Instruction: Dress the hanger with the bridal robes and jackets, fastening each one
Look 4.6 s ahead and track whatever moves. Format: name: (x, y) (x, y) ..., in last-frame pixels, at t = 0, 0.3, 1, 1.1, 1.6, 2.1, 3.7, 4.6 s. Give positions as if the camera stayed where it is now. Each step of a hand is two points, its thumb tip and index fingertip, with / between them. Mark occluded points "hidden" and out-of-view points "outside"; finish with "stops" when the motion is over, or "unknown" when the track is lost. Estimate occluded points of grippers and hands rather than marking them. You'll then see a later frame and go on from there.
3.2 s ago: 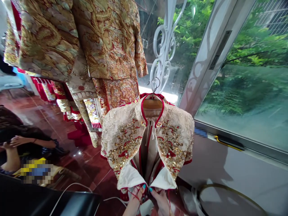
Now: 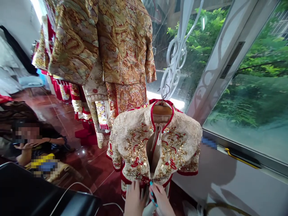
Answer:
left hand: (142, 191)/(140, 181) (145, 177)/(149, 178) (147, 171)/(149, 169) (146, 174)/(148, 170) (155, 145)/(156, 136) (158, 137)/(161, 130) (149, 156)/(151, 160) (116, 120)/(117, 118)

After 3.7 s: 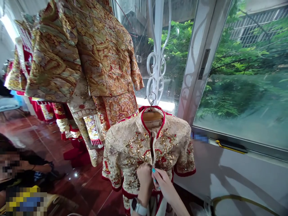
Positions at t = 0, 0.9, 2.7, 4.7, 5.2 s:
left hand: (148, 165)/(150, 169) (107, 134)/(109, 132) (103, 168)/(97, 164) (123, 184)/(122, 192) (122, 189)/(121, 192)
right hand: (152, 170)/(155, 181) (187, 121)/(184, 122) (190, 134)/(192, 127) (173, 187)/(174, 188) (172, 186)/(175, 189)

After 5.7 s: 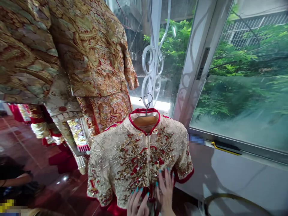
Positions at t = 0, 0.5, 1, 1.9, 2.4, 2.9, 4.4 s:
cream sequined bridal jacket with red trim: (144, 161) (141, 164) (148, 161) (145, 161) (137, 157) (138, 161) (141, 162)
left hand: (140, 197)/(146, 189) (160, 149)/(162, 140) (160, 114)/(159, 114) (173, 119)/(169, 119) (184, 135)/(182, 129) (186, 136)/(180, 131) (181, 128)/(184, 126)
right hand: (158, 182)/(161, 171) (185, 150)/(189, 142) (188, 130)/(183, 132) (185, 124)/(185, 124) (174, 184)/(171, 185) unknown

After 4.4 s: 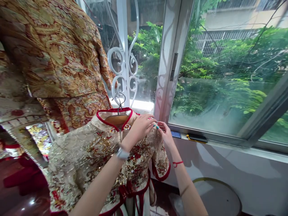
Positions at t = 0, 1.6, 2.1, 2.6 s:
cream sequined bridal jacket with red trim: (114, 162) (117, 164) (133, 158) (129, 159)
left hand: (152, 125)/(155, 123) outside outside outside
right hand: (156, 127)/(157, 124) (57, 140)/(62, 143) (3, 159)/(22, 162) (77, 171)/(64, 172)

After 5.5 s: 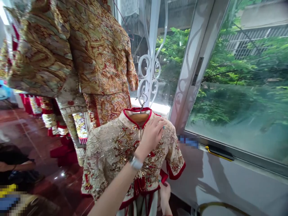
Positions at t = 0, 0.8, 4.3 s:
cream sequined bridal jacket with red trim: (136, 157) (139, 157) (141, 163)
left hand: (159, 132)/(162, 128) (95, 203)/(96, 203) (146, 165)/(148, 146)
right hand: (162, 178)/(165, 179) (91, 128)/(97, 133) outside/(125, 210)

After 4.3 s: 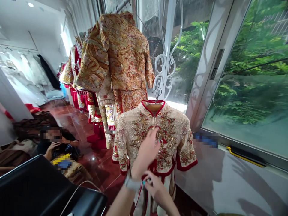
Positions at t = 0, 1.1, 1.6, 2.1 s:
left hand: (158, 142)/(160, 128) (153, 125)/(155, 125) (153, 118)/(153, 120) (138, 114)/(131, 105)
right hand: (142, 180)/(141, 175) (155, 120)/(154, 123) (154, 134)/(152, 140) (175, 163)/(179, 162)

